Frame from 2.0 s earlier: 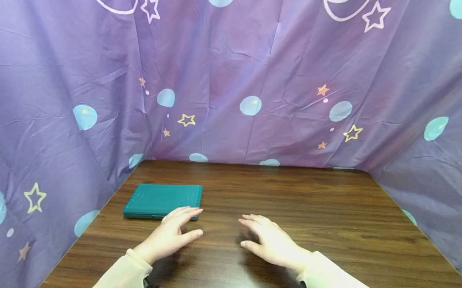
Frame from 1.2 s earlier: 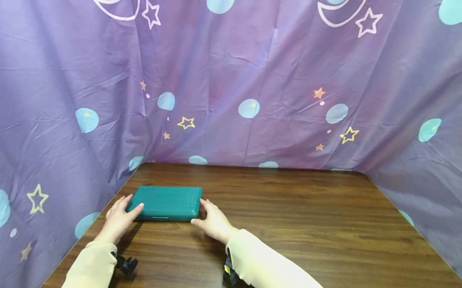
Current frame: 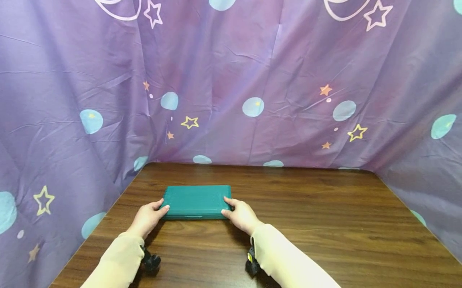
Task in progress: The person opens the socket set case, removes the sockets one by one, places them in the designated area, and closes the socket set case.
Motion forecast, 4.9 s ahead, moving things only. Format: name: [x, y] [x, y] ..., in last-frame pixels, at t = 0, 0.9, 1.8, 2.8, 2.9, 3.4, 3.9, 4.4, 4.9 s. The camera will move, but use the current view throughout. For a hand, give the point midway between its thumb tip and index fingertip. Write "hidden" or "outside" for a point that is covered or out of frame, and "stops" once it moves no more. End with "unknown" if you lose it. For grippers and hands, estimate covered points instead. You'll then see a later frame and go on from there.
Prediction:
teal socket set case: [197, 202] [242, 204] [252, 206] stops
left hand: [175, 202] [220, 202] [243, 205] [244, 209] [244, 209] [246, 210] stops
right hand: [230, 203] [276, 207] [288, 207] [260, 219] [259, 219] [259, 219] [259, 214] [257, 213] [260, 216]

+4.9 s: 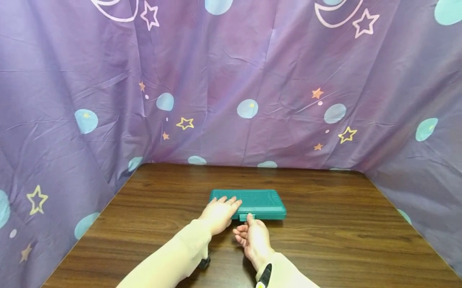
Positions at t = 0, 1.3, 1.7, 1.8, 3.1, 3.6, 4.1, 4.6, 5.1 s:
left hand: [243, 209] [244, 210] [244, 210] [244, 210] [236, 234] [235, 240] [230, 247] [229, 248] [229, 251]
right hand: [254, 215] [256, 225] [271, 211] [272, 210] [272, 199] [274, 189] [278, 177] [280, 186] [280, 195]

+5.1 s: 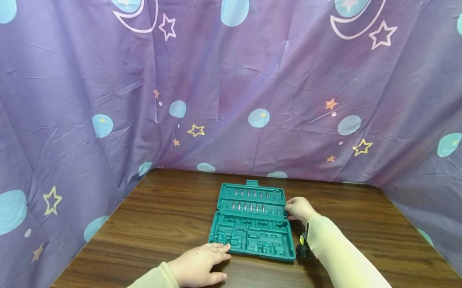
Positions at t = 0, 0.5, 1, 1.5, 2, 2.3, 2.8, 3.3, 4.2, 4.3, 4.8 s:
small silver bit socket: [267, 195] [267, 195] [267, 195] [267, 195] [267, 195] [267, 195] [265, 196] [263, 197] [264, 196] [264, 195] [279, 190]
left hand: [236, 263] [234, 258] [239, 248] [240, 242] unknown
right hand: [290, 206] [289, 208] [288, 209] [289, 209] [288, 209] [288, 206] [270, 199] [271, 200] [270, 198] [270, 198] [286, 193]

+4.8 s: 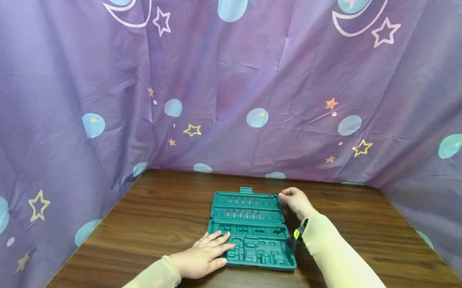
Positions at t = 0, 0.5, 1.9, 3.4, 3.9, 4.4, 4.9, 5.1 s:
small silver bit socket: [279, 194] [289, 207] stops
right hand: [285, 195] [294, 206] [292, 202] [260, 200] [261, 200] [261, 199] stops

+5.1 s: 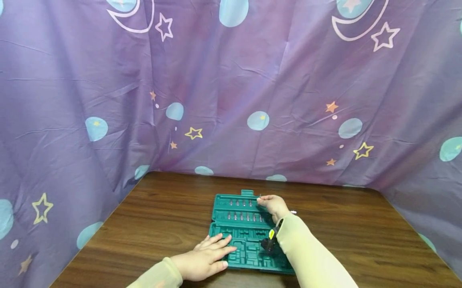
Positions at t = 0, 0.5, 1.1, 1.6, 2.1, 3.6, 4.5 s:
small silver bit socket: [259, 198] [277, 196] [293, 207] [292, 215] stops
right hand: [264, 199] [281, 197] [297, 207] [297, 215] [298, 216] [260, 199] [260, 203]

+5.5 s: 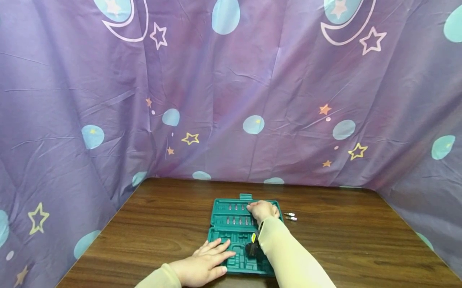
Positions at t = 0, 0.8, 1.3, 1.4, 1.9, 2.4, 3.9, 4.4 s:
small silver bit socket: [248, 206] [250, 200] [267, 197] [271, 198] [286, 206] [292, 222] [293, 222] hidden
right hand: [255, 205] [256, 200] [271, 199] [275, 200] [291, 207] [298, 221] [294, 210] [264, 198]

